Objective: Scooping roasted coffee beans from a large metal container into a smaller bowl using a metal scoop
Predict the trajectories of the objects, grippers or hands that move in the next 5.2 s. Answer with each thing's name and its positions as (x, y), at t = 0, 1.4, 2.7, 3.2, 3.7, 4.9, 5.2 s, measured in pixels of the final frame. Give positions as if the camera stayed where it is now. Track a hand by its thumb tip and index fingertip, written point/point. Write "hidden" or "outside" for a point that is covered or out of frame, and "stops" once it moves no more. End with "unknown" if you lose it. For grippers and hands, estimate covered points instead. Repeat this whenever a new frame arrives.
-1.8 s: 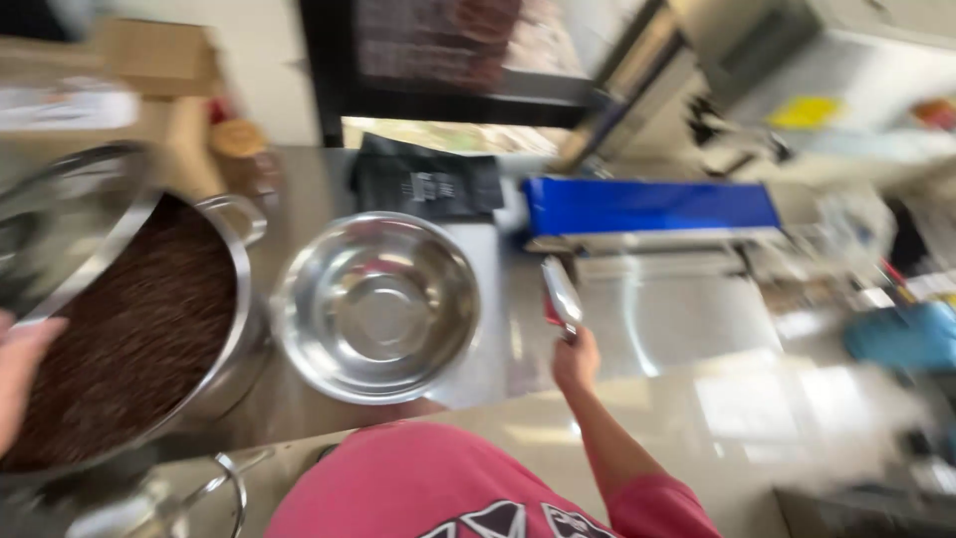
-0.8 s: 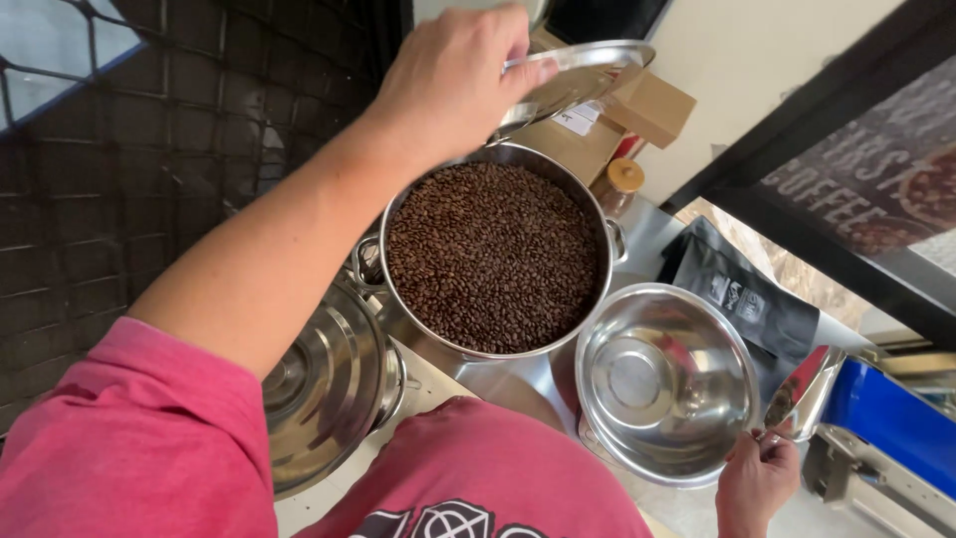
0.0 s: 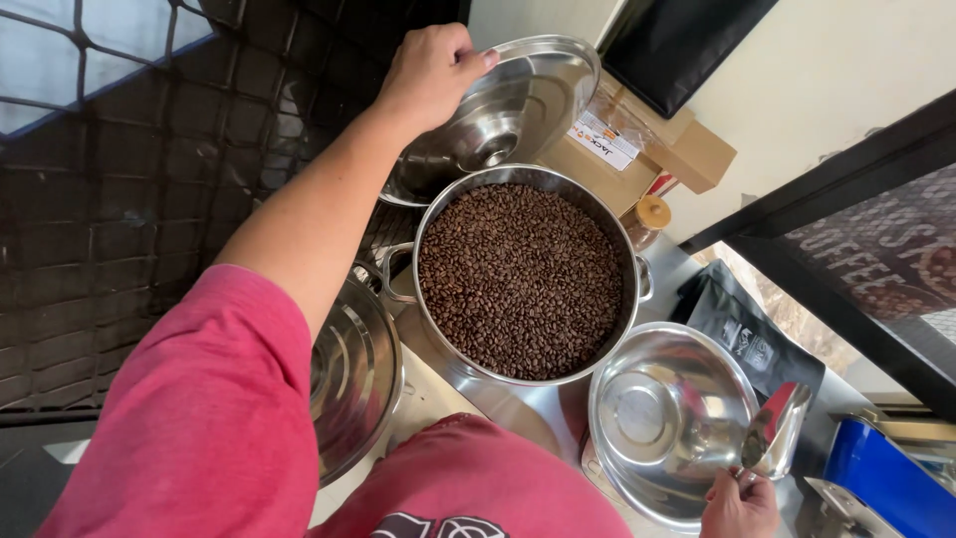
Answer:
round steel pot lid: (487, 126) (480, 150) (459, 189) stops
metal scoop: (777, 430) (774, 449) hidden (740, 388) (829, 491) (645, 281) (562, 275)
left hand: (496, 54)/(464, 74) (374, 102)/(360, 92) outside outside/(419, 527) (514, 391)/(506, 359) (484, 283)/(457, 247) (474, 279)/(460, 245)
right hand: (722, 478)/(722, 478) (738, 487)/(724, 501) unknown

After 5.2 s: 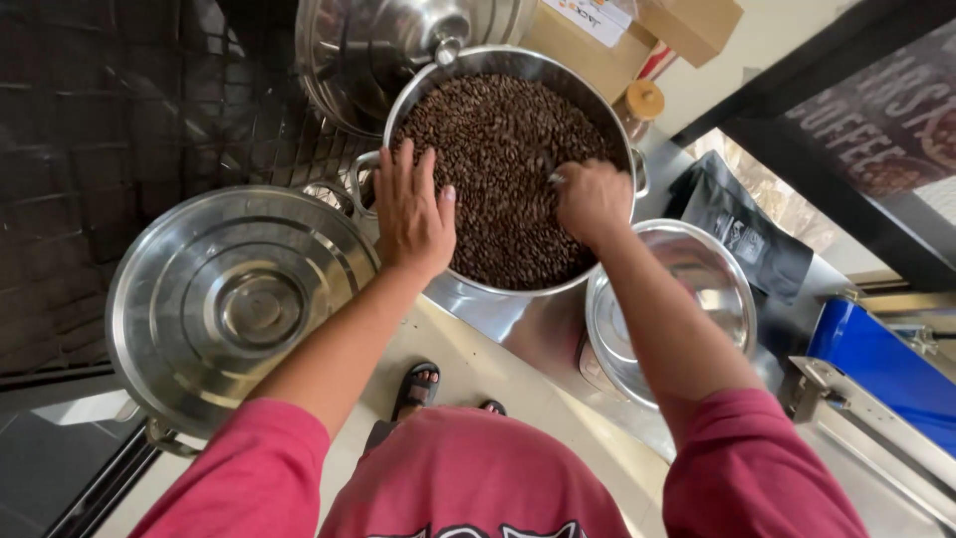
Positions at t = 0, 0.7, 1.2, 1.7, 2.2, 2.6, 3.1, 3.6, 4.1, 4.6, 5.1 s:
metal scoop: (547, 178) (554, 162) (561, 165) (682, 227) (680, 322) (668, 167) (528, 186) (555, 176) (609, 183) (687, 310) (656, 177)
left hand: (451, 189)/(430, 151) (448, 191)/(437, 157) (446, 193)/(440, 164) (440, 195)/(439, 168) (429, 191)/(433, 169) (438, 192)/(439, 168) (442, 194)/(430, 153) (442, 195)/(435, 157) (439, 196)/(438, 163) stops
right hand: (569, 185)/(564, 176) (590, 199)/(587, 189) (603, 209)/(599, 199) (719, 275)/(712, 267) (728, 349)/(728, 346) (720, 195)/(720, 182) (551, 189)/(550, 181) (600, 206)/(598, 197) (660, 228)/(654, 214) (727, 338)/(732, 331) (717, 205)/(705, 189)

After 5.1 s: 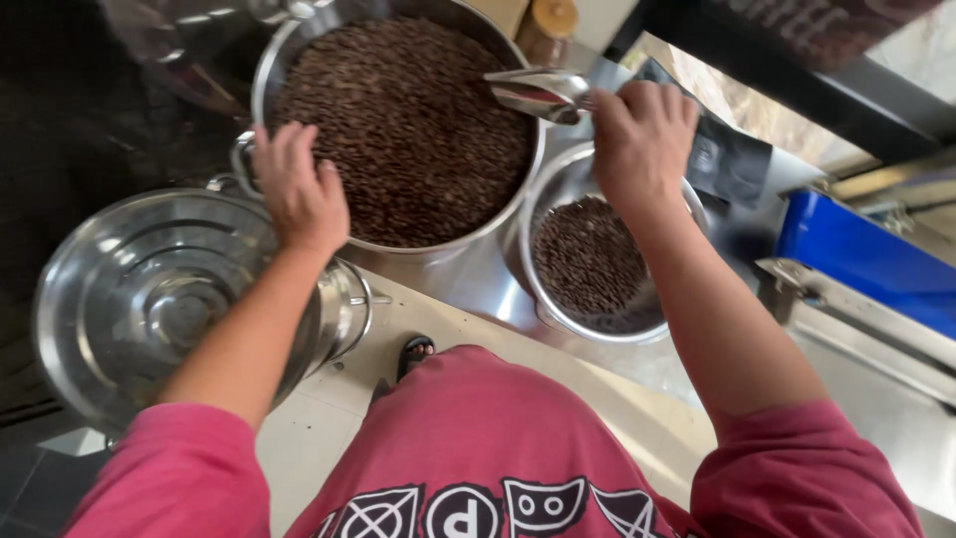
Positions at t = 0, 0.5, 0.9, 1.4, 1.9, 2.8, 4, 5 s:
metal scoop: (541, 94) (441, 148) (449, 128) (451, 128) (516, 122) (614, 136) (445, 127) (565, 146)
right hand: (611, 112)/(593, 96) (468, 142)/(466, 134) (497, 153)/(498, 140) (501, 159)/(507, 140) (574, 166)/(574, 154) (669, 181)/(661, 161) (494, 160)/(500, 145) (611, 198)/(617, 180)

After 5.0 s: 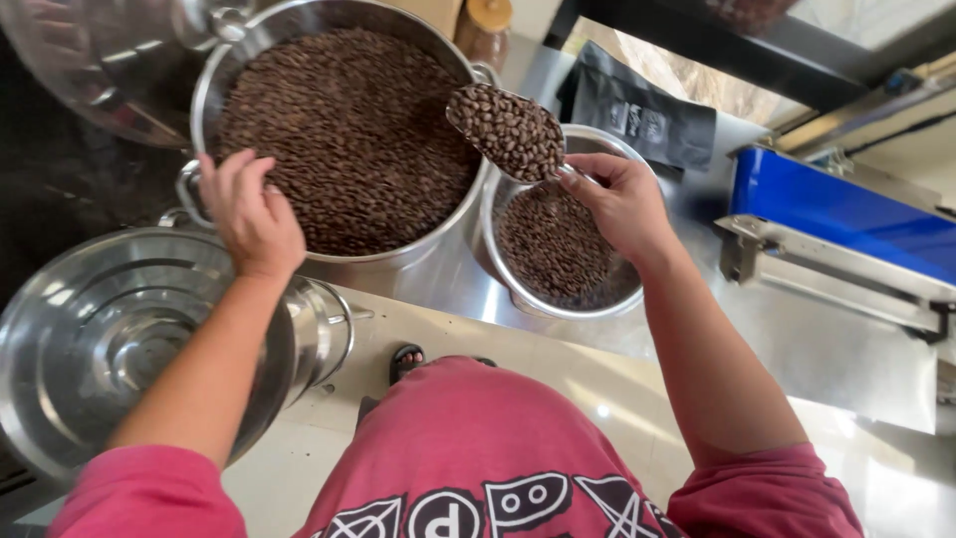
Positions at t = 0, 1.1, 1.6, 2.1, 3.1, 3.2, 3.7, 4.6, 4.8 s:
metal scoop: (509, 134) (442, 118) (366, 145) (388, 132) (591, 177) (610, 191) (619, 219) (612, 215) (622, 196)
left hand: (269, 187)/(272, 164) (258, 198)/(267, 167) (264, 186)/(257, 153) (268, 187)/(262, 156) (259, 195)/(268, 165) (260, 197)/(268, 165) (251, 199)/(260, 169) (264, 183)/(272, 159) (284, 177)/(278, 158)
right hand: (561, 178)/(565, 160) (469, 120)/(472, 117) (413, 149)/(414, 142) (436, 153)/(437, 141) (634, 213)/(630, 208) (650, 228)/(647, 222) (658, 246)/(657, 246) (665, 249)/(670, 235) (597, 181)/(597, 156)

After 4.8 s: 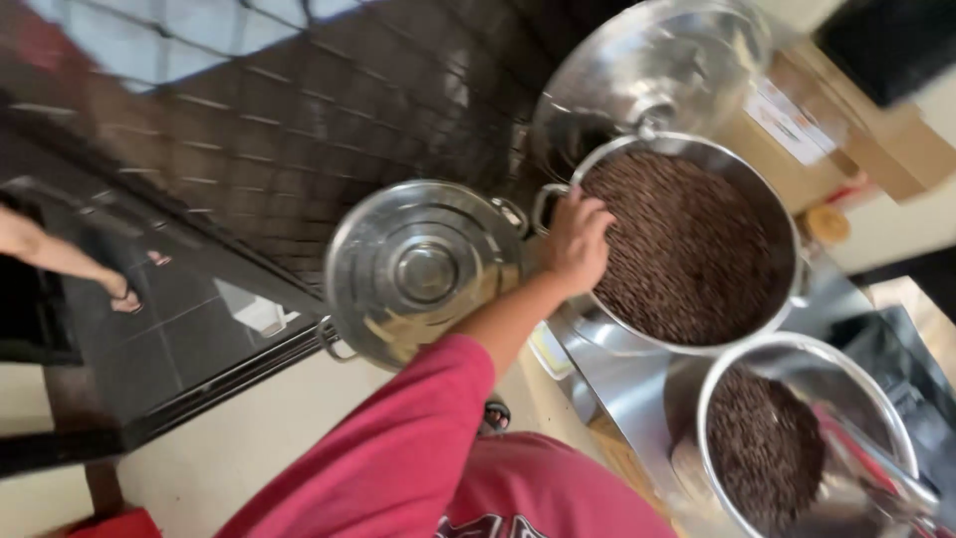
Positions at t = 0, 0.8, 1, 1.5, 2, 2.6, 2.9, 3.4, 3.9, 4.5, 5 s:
metal scoop: (863, 456) (672, 272) (670, 247) (697, 250) (704, 253) (729, 263) (816, 327) (864, 455) (847, 377) (867, 340) (778, 445)
left hand: (598, 231)/(609, 219) (589, 237)/(603, 215) (591, 235)/(605, 212) (591, 231)/(605, 214) (589, 230)/(604, 216) (587, 226)/(605, 217) (575, 226)/(598, 214) (589, 221)/(594, 208) (604, 238)/(602, 216) (605, 242)/(607, 225) (589, 232)/(592, 209)
right hand: (844, 423)/(861, 402) (687, 276)/(688, 271) (713, 278)/(713, 272) (727, 289)/(728, 285) (732, 297)/(736, 293) (764, 321)/(760, 314) (855, 387)/(847, 380) (897, 511)/(896, 509) (881, 438)/(882, 429) (902, 417)/(904, 394) (808, 491)/(797, 475)

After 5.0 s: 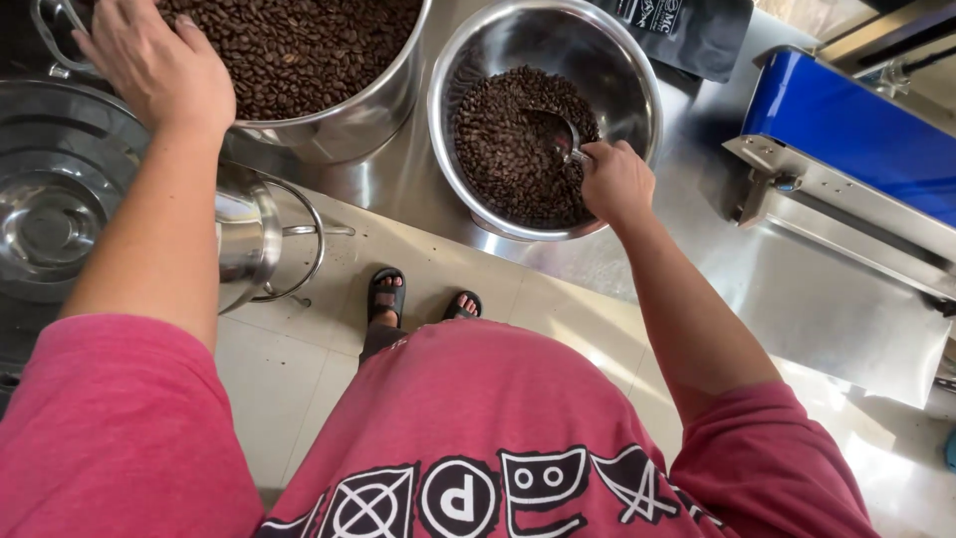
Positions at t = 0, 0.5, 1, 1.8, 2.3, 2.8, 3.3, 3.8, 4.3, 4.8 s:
metal scoop: (553, 134) (580, 126) (585, 141) (587, 148) (588, 144) (584, 84) outside outside (567, 144) (576, 163)
left hand: (178, 21)/outside (168, 23)/outside (169, 23)/outside (185, 30)/(173, 1) (186, 29)/outside (189, 22)/outside (188, 41)/(196, 6) (193, 41)/(196, 5) (196, 46)/(202, 11) (197, 47)/(205, 13)
right hand: (590, 159)/(582, 151) (621, 167)/(615, 160) (630, 170)/(631, 163) (635, 173)/(633, 171) (634, 180)/(630, 179) (630, 134)/(626, 123) (550, 10)/(539, 12) (548, 26)/(544, 32) (607, 171)/(609, 180) (611, 193)/(616, 196)

